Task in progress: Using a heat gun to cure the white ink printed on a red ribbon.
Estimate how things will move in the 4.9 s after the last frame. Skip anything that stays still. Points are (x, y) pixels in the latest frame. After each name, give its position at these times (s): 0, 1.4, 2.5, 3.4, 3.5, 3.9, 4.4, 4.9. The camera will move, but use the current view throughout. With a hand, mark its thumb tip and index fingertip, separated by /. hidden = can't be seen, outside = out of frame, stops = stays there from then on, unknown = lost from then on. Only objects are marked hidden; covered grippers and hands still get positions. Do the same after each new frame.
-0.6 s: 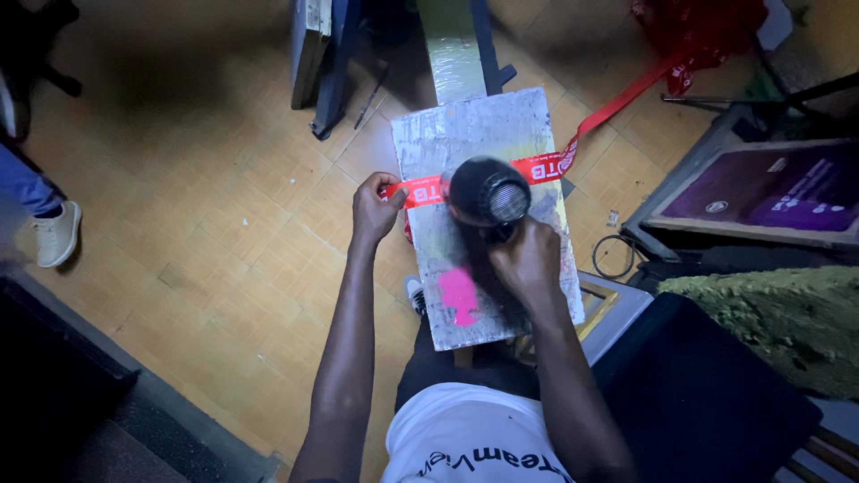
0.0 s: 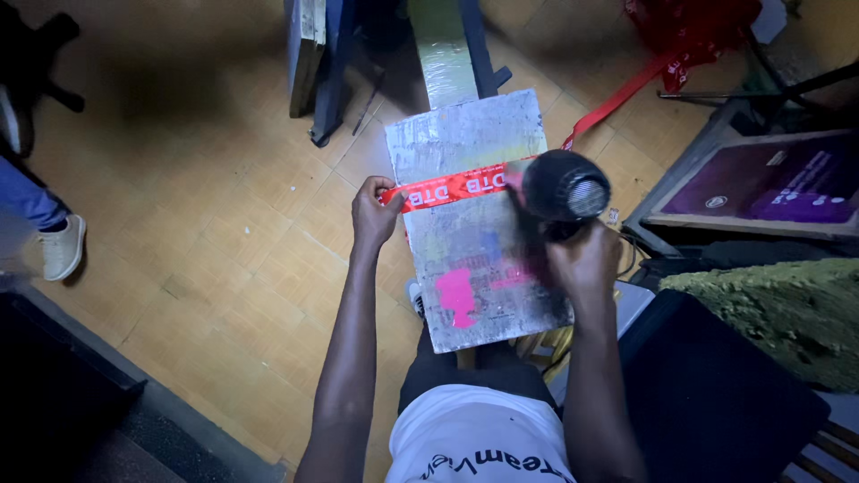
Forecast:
black hair dryer (heat gun): (564, 189) (587, 198) (510, 245) (507, 265) stops
red ribbon with white print: (486, 180) (508, 175) (512, 173) (492, 180) (492, 180) (486, 185) (494, 189) (494, 192)
left hand: (404, 195)/(393, 187) (394, 191)/(389, 187) (401, 194)/(400, 188) (419, 201)/(417, 196) (419, 201)/(417, 198) (425, 198)/(422, 189) (430, 193)/(434, 189) (407, 200)/(406, 200)
right hand: (557, 227)/(565, 236) (564, 238)/(591, 240) (496, 283)/(500, 279) (515, 173)/(505, 171) (515, 164)/(507, 159) (505, 174)/(508, 170) (525, 174)/(524, 172) (519, 172)/(515, 169)

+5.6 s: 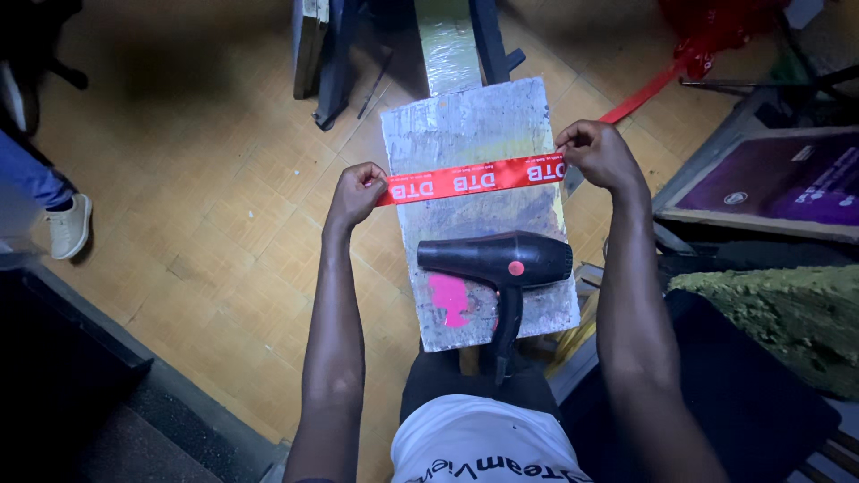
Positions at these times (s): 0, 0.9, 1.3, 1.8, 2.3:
right hand: (562, 156)/(554, 146) (561, 148)/(558, 134) (581, 142)/(576, 131) (564, 286)/(550, 295) (493, 285)/(501, 282)

